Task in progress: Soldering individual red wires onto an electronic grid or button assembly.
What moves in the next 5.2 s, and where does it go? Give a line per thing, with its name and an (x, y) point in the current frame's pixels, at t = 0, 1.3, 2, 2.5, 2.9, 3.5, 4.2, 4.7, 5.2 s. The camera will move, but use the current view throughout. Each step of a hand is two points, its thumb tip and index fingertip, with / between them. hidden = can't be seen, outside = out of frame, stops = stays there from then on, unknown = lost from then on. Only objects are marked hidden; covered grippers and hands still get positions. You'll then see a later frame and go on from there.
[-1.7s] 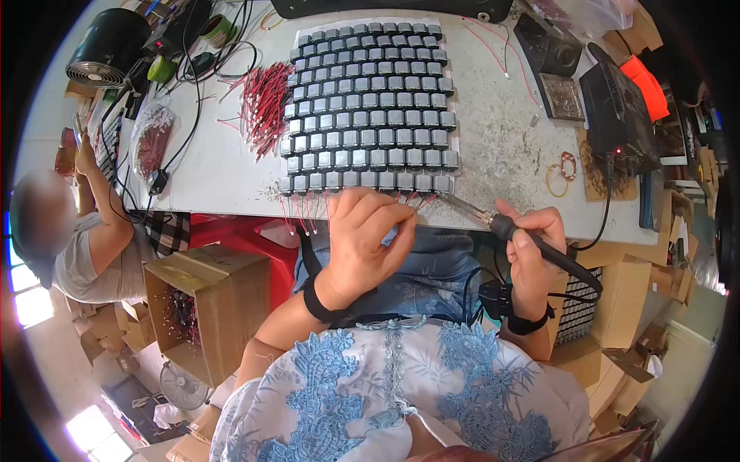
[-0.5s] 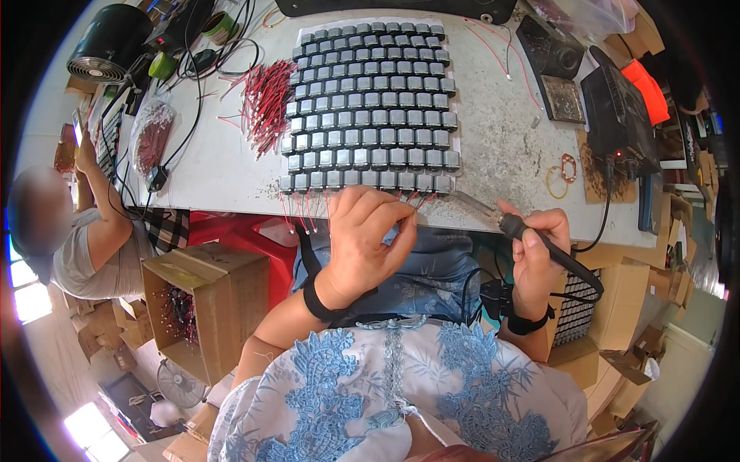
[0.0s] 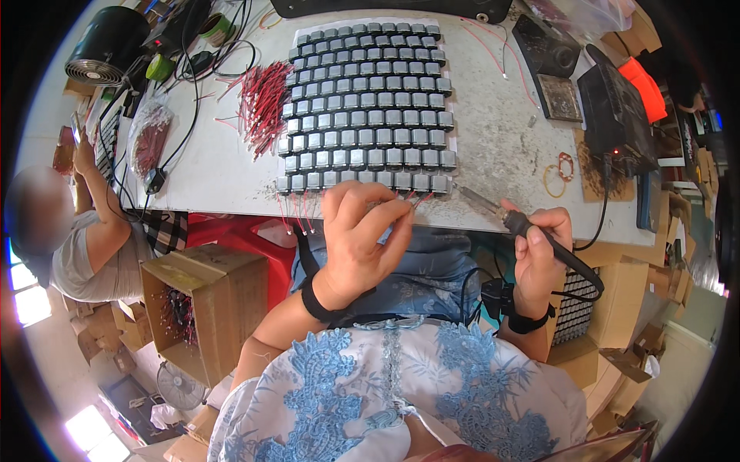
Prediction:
black soldering iron: (523, 228) (520, 231) (522, 227) (525, 198) (499, 174) (379, 169) (383, 175) (382, 181) (378, 176)
red wire with white connector: (422, 201) hidden (436, 209) (437, 221) (437, 221) hidden hidden hidden hidden
red wire with white connector: hidden hidden hidden (236, 116) (228, 93) (294, 177) (307, 186) stops
right hand: (532, 226)/(536, 221) (528, 231)/(533, 223) (532, 228)/(536, 222) (543, 202)/(541, 198) (518, 171)/(512, 165) (387, 169)/(392, 156) (390, 175)/(398, 162) (387, 183)/(395, 170) (384, 175)/(392, 162)

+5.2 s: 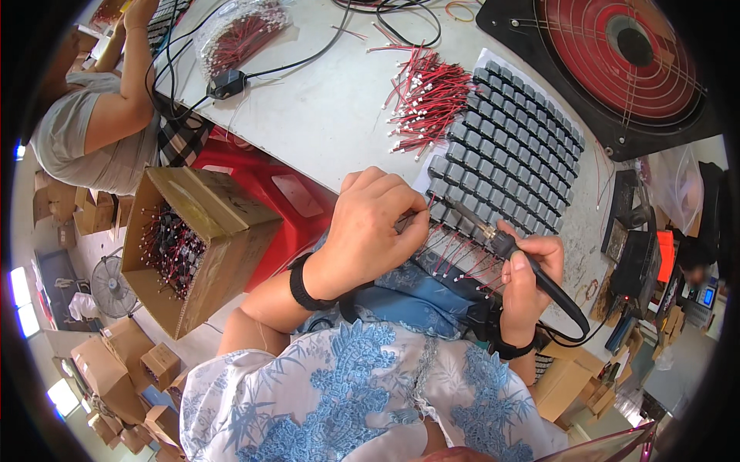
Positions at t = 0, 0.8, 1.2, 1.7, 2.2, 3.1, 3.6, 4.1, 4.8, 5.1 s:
black soldering iron: (509, 248) (505, 238) (503, 236) (502, 236) (506, 235) (514, 237) (516, 236) (528, 246) (522, 249) (515, 253)
red wire with white connector: (428, 207) (425, 205) (425, 205) (427, 205) (427, 204) (414, 222) stops
red wire with white connector: hidden hidden hidden hidden hidden hidden (375, 94) (415, 162) (415, 165) (433, 205)
left hand: (416, 214)/(416, 213) (412, 213)/(412, 210) (412, 214)/(413, 210) (413, 213)/(414, 209) (414, 214)/(413, 208) (384, 133)/(381, 129) (349, 100)/(348, 92) (399, 170)/(401, 160) (392, 169)/(393, 165) (423, 209)/(424, 208)
right hand: (516, 252)/(525, 245) (515, 241)/(520, 232) (508, 241)/(514, 232) (509, 241)/(515, 233) (512, 240)/(520, 232) (526, 241)/(528, 234) (529, 241)/(532, 234) (538, 250)/(542, 242) (529, 253)/(536, 246) (521, 258)/(528, 251)

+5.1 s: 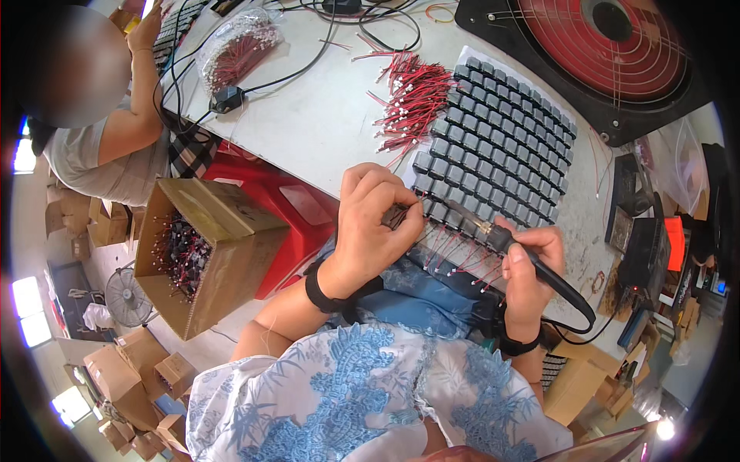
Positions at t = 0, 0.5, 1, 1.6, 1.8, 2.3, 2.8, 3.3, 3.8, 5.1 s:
black soldering iron: (506, 244) (509, 248) (505, 247) (505, 235) (506, 234) (504, 234) (501, 232) (508, 233) (514, 233) (523, 235)
red wire with white connector: (421, 201) (433, 206) (433, 206) (434, 207) (434, 207) (430, 208) (428, 207) (430, 209) (415, 224) (415, 224)
left hand: (411, 205)/(411, 203) (424, 211)/(427, 207) unknown
right hand: (514, 249)/(520, 241) (516, 252)/(525, 245) (509, 253)/(518, 245) (512, 242)/(519, 232) (512, 239)/(518, 231) (513, 235)/(518, 229) (507, 235)/(515, 228) (515, 236)/(523, 229) (524, 237)/(529, 229) (533, 237)/(538, 231)

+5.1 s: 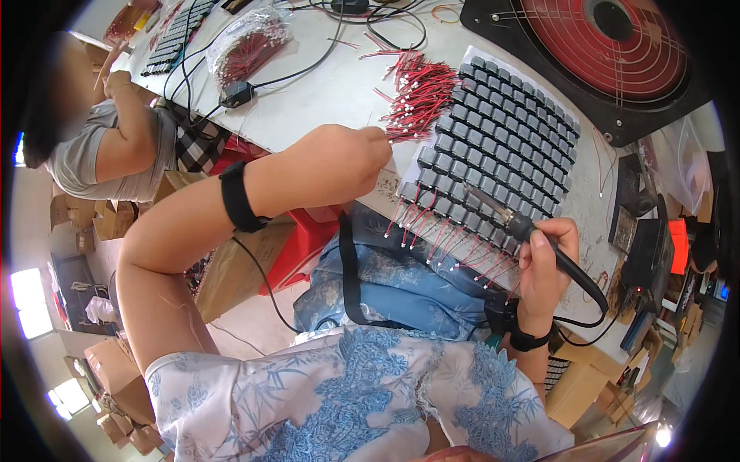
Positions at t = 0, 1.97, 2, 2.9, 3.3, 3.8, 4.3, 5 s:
black soldering iron: (526, 231) (523, 244) stops
red wire with white connector: (397, 136) (445, 203) (445, 203) (444, 201) (445, 201) (455, 208) stops
left hand: (369, 176)/(370, 166) (434, 205)/(435, 202) (434, 205)/(435, 202) (434, 206)/(435, 203) (435, 206)/(435, 202) (442, 207)/(443, 202) stops
right hand: (536, 233)/(541, 227) (529, 249)/(536, 242) (527, 249)/(534, 242) (532, 249)/(539, 242) (533, 248)/(540, 242) (534, 250)/(540, 245) (526, 254)/(534, 246) (532, 251)/(538, 246)

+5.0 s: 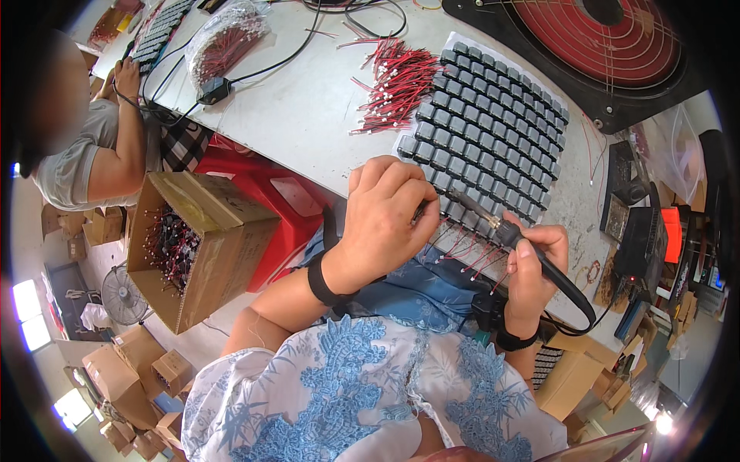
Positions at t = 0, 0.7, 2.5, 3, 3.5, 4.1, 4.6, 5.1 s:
red wire with white connector: hidden hidden (402, 177) (439, 198) stops
left hand: (428, 202)/(429, 197) (378, 157)/(383, 145) (383, 181)/(386, 175) (428, 202)/(428, 196) stops

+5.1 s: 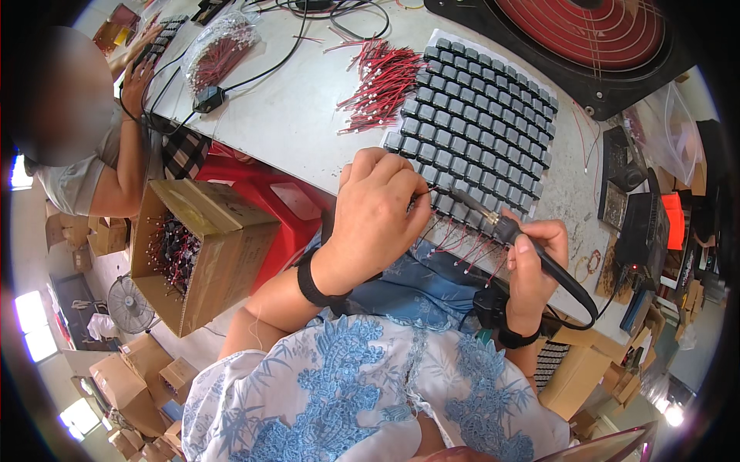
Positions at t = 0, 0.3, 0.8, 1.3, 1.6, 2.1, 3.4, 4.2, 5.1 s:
red wire with white connector: (430, 191) (432, 191) (442, 196) (443, 197) (445, 202) hidden hidden hidden hidden
red wire with white connector: hidden hidden hidden hidden hidden hidden (357, 93) (433, 193) hidden
left hand: (420, 197)/(419, 191) (422, 196)/(422, 188) (432, 198)/(433, 193) (434, 200)/(433, 195) (435, 198)/(433, 194) (350, 99)/(350, 91) (345, 102)/(348, 98) (410, 206)/(428, 195) unknown
right hand: (518, 239)/(524, 232) (523, 237)/(531, 231) (519, 243)/(526, 236) (518, 242)/(525, 237) (521, 241)/(529, 236) (531, 237)/(535, 234) (531, 235)/(536, 230) (533, 243)/(537, 237) (518, 247)/(526, 239)

